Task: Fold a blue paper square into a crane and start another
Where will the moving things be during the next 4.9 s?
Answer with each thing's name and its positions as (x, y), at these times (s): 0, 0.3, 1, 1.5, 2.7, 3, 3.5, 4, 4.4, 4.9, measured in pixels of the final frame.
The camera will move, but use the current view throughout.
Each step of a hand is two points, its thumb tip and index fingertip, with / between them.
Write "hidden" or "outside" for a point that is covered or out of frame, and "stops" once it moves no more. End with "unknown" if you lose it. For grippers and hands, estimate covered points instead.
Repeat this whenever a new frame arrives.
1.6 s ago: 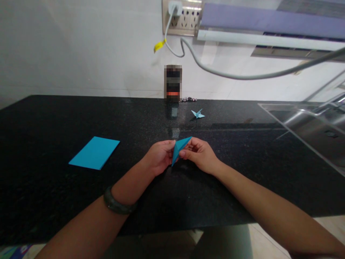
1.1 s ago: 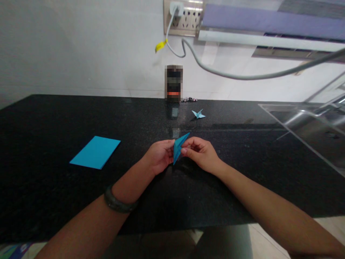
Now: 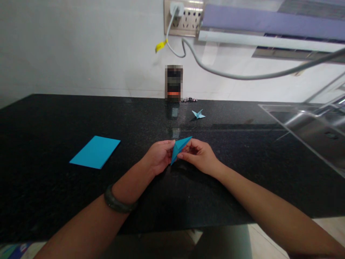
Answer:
folded blue paper square: (179, 147) (179, 145) (192, 147) (190, 151) (188, 142) (188, 144) (187, 150) (187, 152) (184, 150) (184, 149)
left hand: (177, 142)/(180, 145) (175, 141)/(177, 142) (183, 141)/(187, 152) (185, 144)/(187, 156) (188, 148)/(185, 150) (189, 148)/(187, 153) (188, 148)/(185, 153) (185, 159)/(182, 162) (196, 179)/(187, 163) (198, 183)/(187, 164)
right hand: (178, 156)/(183, 154) (181, 153)/(184, 151) (188, 148)/(188, 147) (189, 153)/(186, 148) (187, 147)/(190, 134) (189, 143)/(191, 145) (185, 147)/(190, 150) (187, 149)/(190, 151) (185, 148)/(186, 147) (183, 154)/(184, 141)

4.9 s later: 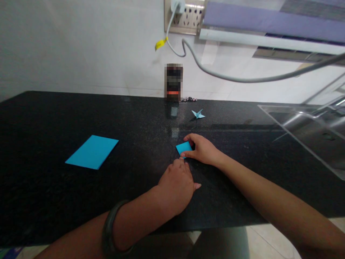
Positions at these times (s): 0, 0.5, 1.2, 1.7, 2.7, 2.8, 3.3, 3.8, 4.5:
left hand: (198, 185)/(187, 164) (200, 185)/(187, 170) (199, 185)/(188, 164) (200, 185)/(188, 164) (200, 183)/(188, 167) (198, 179)/(190, 165) (186, 172)/(182, 159) (185, 172)/(182, 157) (185, 175)/(182, 158)
right hand: (183, 154)/(184, 141) (177, 148)/(183, 136) (185, 154)/(192, 148) (197, 148)/(201, 144) (193, 147)/(196, 148) (189, 153)/(191, 150) (189, 149)/(188, 150) (187, 150)/(187, 149) (184, 153)/(180, 154)

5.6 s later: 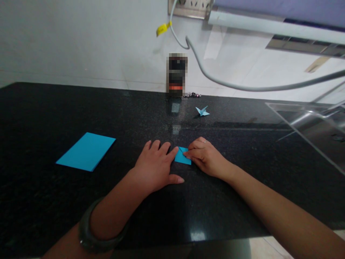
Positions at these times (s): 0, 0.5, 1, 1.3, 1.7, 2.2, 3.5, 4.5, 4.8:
left hand: (183, 179)/(178, 149) (182, 179)/(178, 149) (182, 179)/(178, 149) (181, 178)/(175, 147) (186, 176)/(182, 148) (189, 176)/(177, 143) (187, 179)/(179, 148) (193, 185)/(180, 156) (188, 179)/(180, 156)
right hand: (189, 156)/(183, 158) (188, 158)/(181, 157) (188, 158)/(181, 157) (190, 157)/(182, 158) (189, 158)/(182, 160) (189, 158)/(182, 159) (194, 162)/(187, 152) (193, 153)/(190, 148) (194, 159)/(188, 155)

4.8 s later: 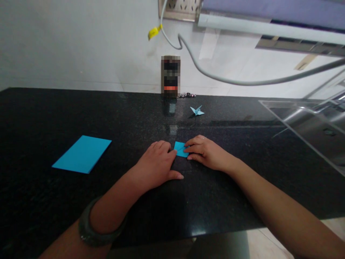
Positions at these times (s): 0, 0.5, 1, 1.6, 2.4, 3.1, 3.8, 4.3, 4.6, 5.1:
left hand: (183, 177)/(175, 155) (178, 173)/(177, 152) (177, 172)/(178, 151) (177, 167)/(173, 157) (176, 168)/(180, 147) (174, 159)/(176, 149) (176, 146)/(177, 150) (175, 147)/(178, 150) (175, 148)/(177, 150) (175, 150)/(178, 150)
right hand: (188, 158)/(183, 154) (190, 156)/(184, 154) (188, 151)/(183, 153) (185, 147)/(186, 149) stops

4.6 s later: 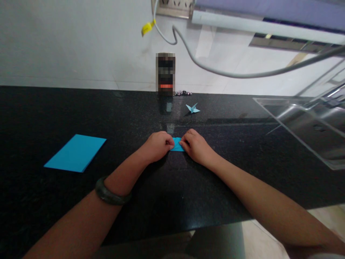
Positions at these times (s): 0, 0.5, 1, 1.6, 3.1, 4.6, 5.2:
left hand: (171, 145)/(173, 147) (170, 147)/(173, 147) (170, 148)/(173, 147) (170, 148)/(173, 147) (176, 146)/(171, 147) (168, 151)/(175, 135) (171, 149)/(176, 144)

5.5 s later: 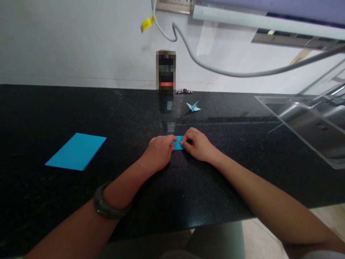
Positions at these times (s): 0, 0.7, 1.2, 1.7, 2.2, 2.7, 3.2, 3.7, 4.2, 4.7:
left hand: (172, 146)/(176, 142) (167, 146)/(170, 147) (170, 147)/(169, 148) (169, 148)/(171, 148) (168, 148)/(178, 147) (170, 148)/(176, 148) (167, 147)/(173, 147) (169, 149)/(172, 148) (169, 149)/(176, 147) (162, 147)/(174, 148)

